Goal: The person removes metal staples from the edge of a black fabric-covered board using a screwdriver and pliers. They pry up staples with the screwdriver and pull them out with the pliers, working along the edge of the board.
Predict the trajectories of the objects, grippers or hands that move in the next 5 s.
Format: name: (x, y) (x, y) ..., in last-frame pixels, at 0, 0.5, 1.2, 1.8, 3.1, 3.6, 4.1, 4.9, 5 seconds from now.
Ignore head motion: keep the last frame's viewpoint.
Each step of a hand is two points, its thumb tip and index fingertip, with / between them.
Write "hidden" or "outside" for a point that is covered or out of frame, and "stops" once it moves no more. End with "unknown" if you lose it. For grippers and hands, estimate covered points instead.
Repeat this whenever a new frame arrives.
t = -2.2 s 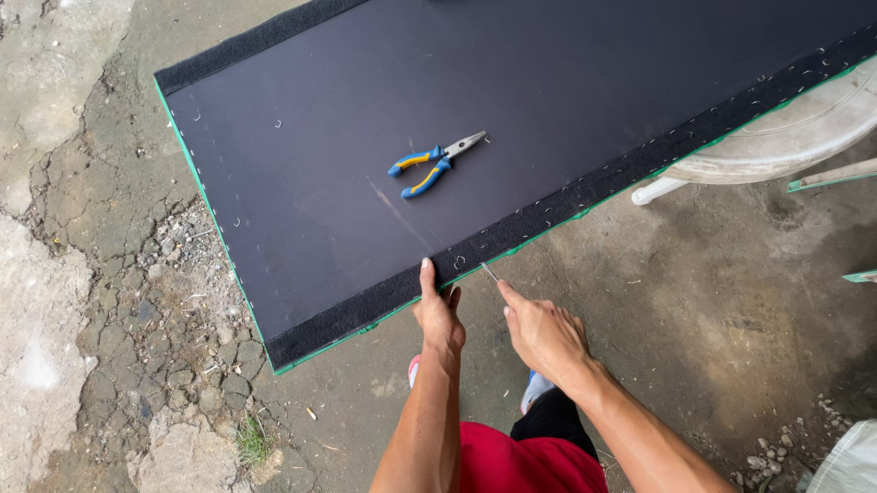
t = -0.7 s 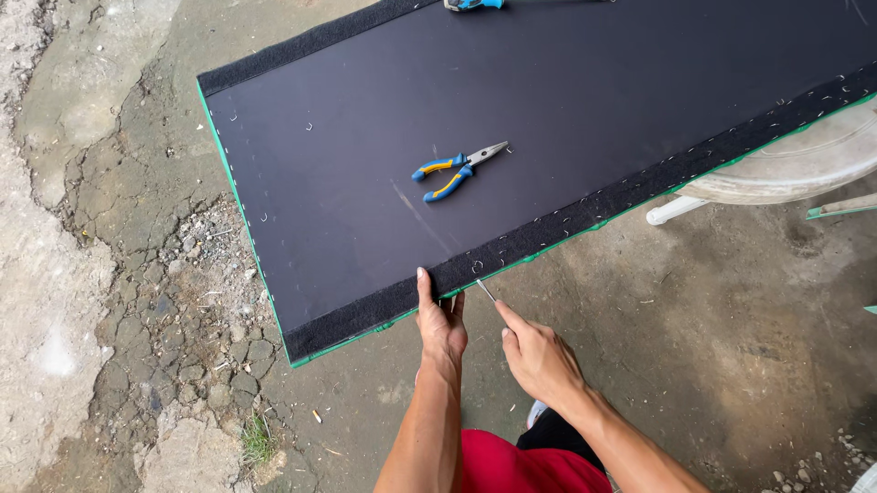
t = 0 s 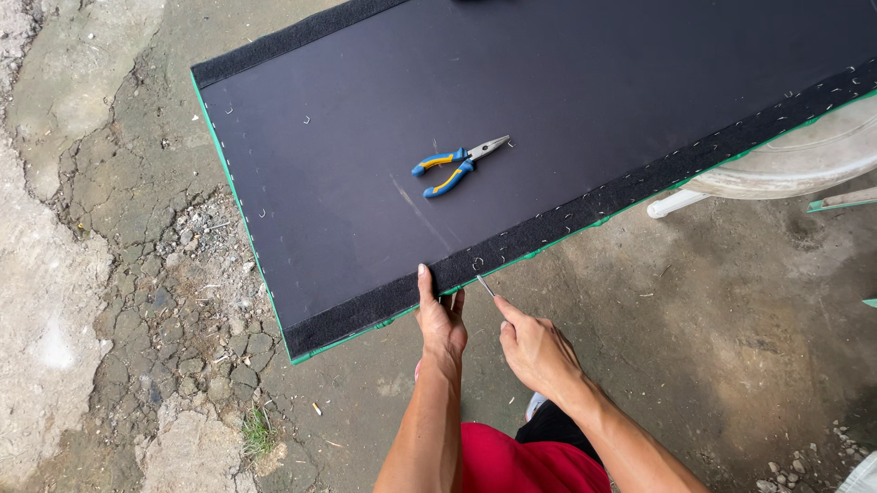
bent screwdriver with amber handle: (493, 296) (485, 309) (502, 313) (499, 318) (472, 307) (471, 305) (470, 322) (468, 321) (457, 314)
left hand: (424, 269)/(436, 273) (421, 272)/(432, 279) (425, 273)/(435, 275) (424, 274)/(436, 278) (416, 273)/(432, 276) (414, 277)/(431, 277) (417, 277)/(433, 283) (404, 284)/(424, 275) (403, 282)/(421, 275)
right hand: (505, 324)/(500, 293) (487, 327)/(484, 303) (500, 323)/(504, 320) (497, 328)/(499, 324) (479, 333)/(476, 302) (480, 324)/(475, 299) (469, 329)/(471, 321) (469, 331)/(466, 290) (468, 342)/(463, 304)

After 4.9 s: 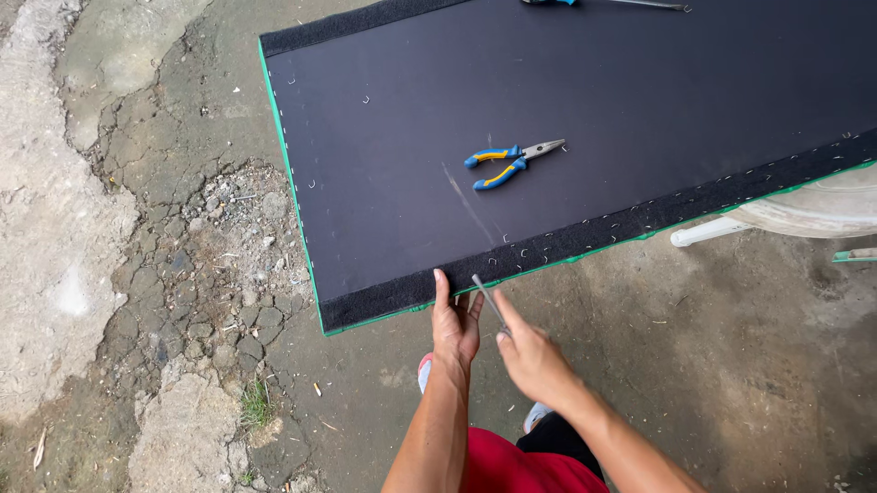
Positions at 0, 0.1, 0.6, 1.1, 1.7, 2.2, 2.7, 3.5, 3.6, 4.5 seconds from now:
blue and yellow needle-nose pliers: (515, 157) (515, 157) (515, 157) (515, 157) (515, 157) (515, 157) (515, 157) (515, 157) (515, 157) (567, 170)
bent screwdriver with amber handle: (499, 315) (488, 308) (484, 309) (480, 306) (474, 308) (482, 326) (477, 331) (463, 231) (437, 198) (415, 188)
left hand: (437, 272)/(455, 268) (437, 270)/(451, 268) (435, 270)/(450, 269) (434, 271)/(436, 277) (436, 274)/(448, 282) (440, 277)/(445, 276) (436, 279)/(466, 292) (478, 229)/(482, 233) (454, 214)/(446, 212) (470, 285)/(460, 257)
right hand: (499, 325)/(500, 285) (497, 335)/(495, 298) (493, 338)/(490, 305) (491, 330)/(486, 302) (479, 332)/(480, 306) (475, 334)/(482, 333) (482, 303)/(470, 324) (510, 272)/(509, 248) (518, 257)/(517, 237) (510, 227)/(515, 200)

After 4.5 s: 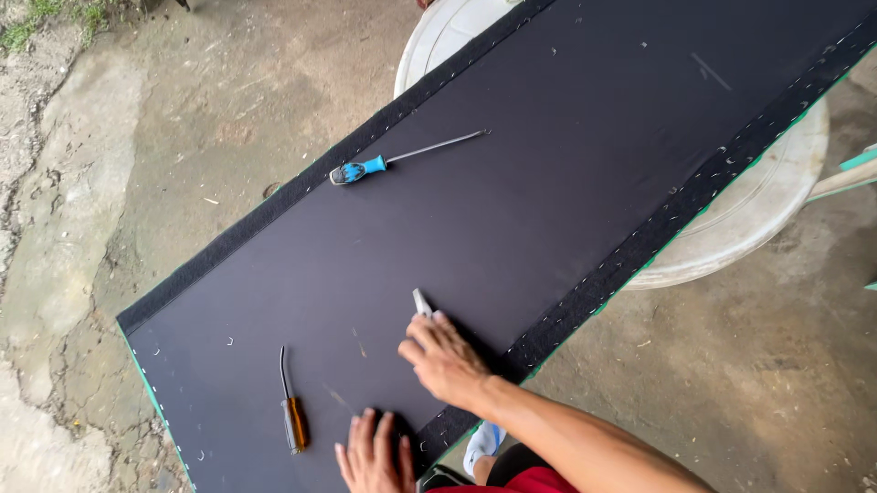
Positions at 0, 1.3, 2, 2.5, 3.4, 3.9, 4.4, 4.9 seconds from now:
blue and yellow needle-nose pliers: (428, 315) (403, 397) outside outside outside outside outside outside
bent screwdriver with amber handle: (290, 401) (313, 373) stops
black fabric edging strip: (528, 352) (528, 352) (528, 352) (528, 352) (431, 412) (426, 411) (436, 413) (431, 426)
left hand: (409, 440)/(385, 418) (318, 415)/(306, 384) (313, 447)/(291, 409) outside/(351, 475) outside (347, 492)/(339, 473) outside/(351, 489) (340, 486)/(338, 489)
right hand: (413, 375)/(403, 348) (432, 414)/(420, 392) outside outside outside outside outside outside

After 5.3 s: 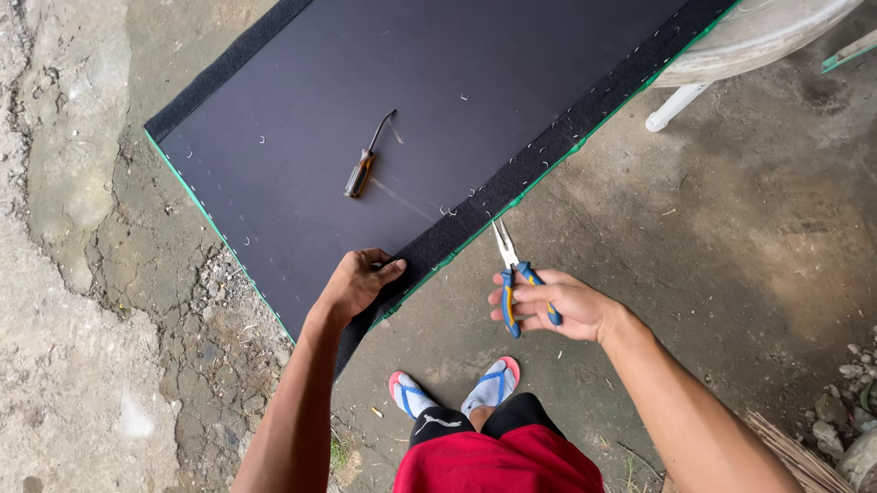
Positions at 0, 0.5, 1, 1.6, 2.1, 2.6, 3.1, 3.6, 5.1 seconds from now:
blue and yellow needle-nose pliers: (517, 273) (503, 255) (513, 245) (469, 259) (494, 252) (502, 227) (524, 232) (548, 229) (535, 197)
black fabric edging strip: (486, 203) (489, 202) (483, 207) (475, 200) (472, 204) (462, 204) (465, 200) (470, 196) (473, 199)
left hand: (406, 262)/(395, 276) (402, 259)/(396, 273) (399, 261)/(387, 275) (394, 262)/(379, 268) (396, 258)/(387, 274) (392, 251)/(381, 266) (391, 243)/(390, 258) (391, 240)/(388, 256) (394, 259)/(390, 274)
right hand: (515, 294)/(494, 283) (498, 272)/(513, 252) (504, 257)/(507, 257) (468, 266)/(455, 275) (485, 266)/(488, 252) (503, 240)/(488, 246) (510, 245)/(515, 236) (538, 250)/(522, 245) (528, 215)/(535, 224)

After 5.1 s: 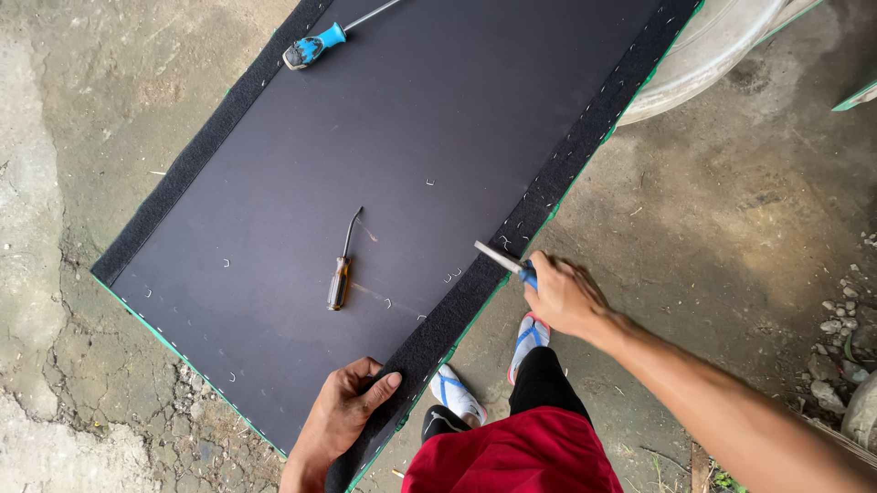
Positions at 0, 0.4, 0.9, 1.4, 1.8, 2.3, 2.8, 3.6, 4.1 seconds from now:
blue and yellow needle-nose pliers: (523, 271) (549, 290) (548, 271) (551, 255) (550, 260) (544, 250) (551, 272) (557, 246) (578, 259)
black fabric edging strip: (466, 294) (459, 291) (456, 286) (463, 298) (469, 294) (463, 297) (506, 252) (516, 229) (514, 236)
left hand: (395, 377)/(393, 391) (378, 356)/(379, 366) (375, 353)/(374, 366) (395, 376)/(389, 392) (398, 375)/(393, 389) (409, 370)/(387, 382) (507, 263)/(481, 258) (496, 247)/(479, 260) (494, 252)/(478, 269)
right hand: (521, 292)/(528, 296) (548, 311)/(526, 302) (547, 287)/(559, 269) (545, 265)/(537, 273) (547, 279)/(548, 282) (535, 265)/(549, 273) (546, 289)/(538, 277) (557, 261)/(548, 244) (581, 272)/(558, 269)

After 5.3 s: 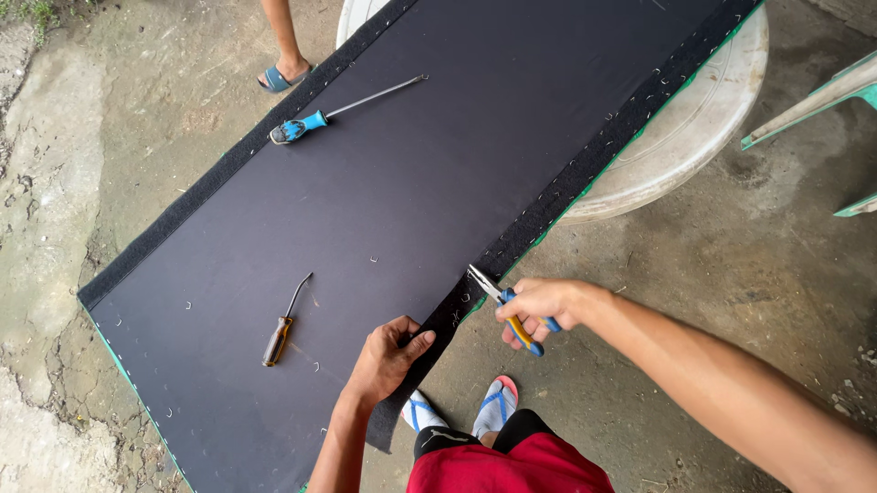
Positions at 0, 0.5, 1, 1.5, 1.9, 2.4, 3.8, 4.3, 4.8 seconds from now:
blue and yellow needle-nose pliers: (506, 301) (506, 303) (529, 323) (527, 321) (522, 314) (514, 306) (525, 315) (542, 295) (535, 301)
left hand: (432, 333)/(419, 345) (428, 314)/(425, 332) (426, 331)/(420, 346) (427, 334)/(419, 349) (423, 335)/(418, 349) (421, 332)/(414, 349) (423, 338)/(416, 354) stops
right hand: (502, 313)/(504, 319) (494, 315)/(492, 309) (525, 335)/(508, 328) (518, 328)/(500, 328) (509, 328)/(510, 321) (501, 314)/(508, 309) (521, 325)/(499, 313) (538, 303)/(548, 300) (531, 309)/(517, 306)

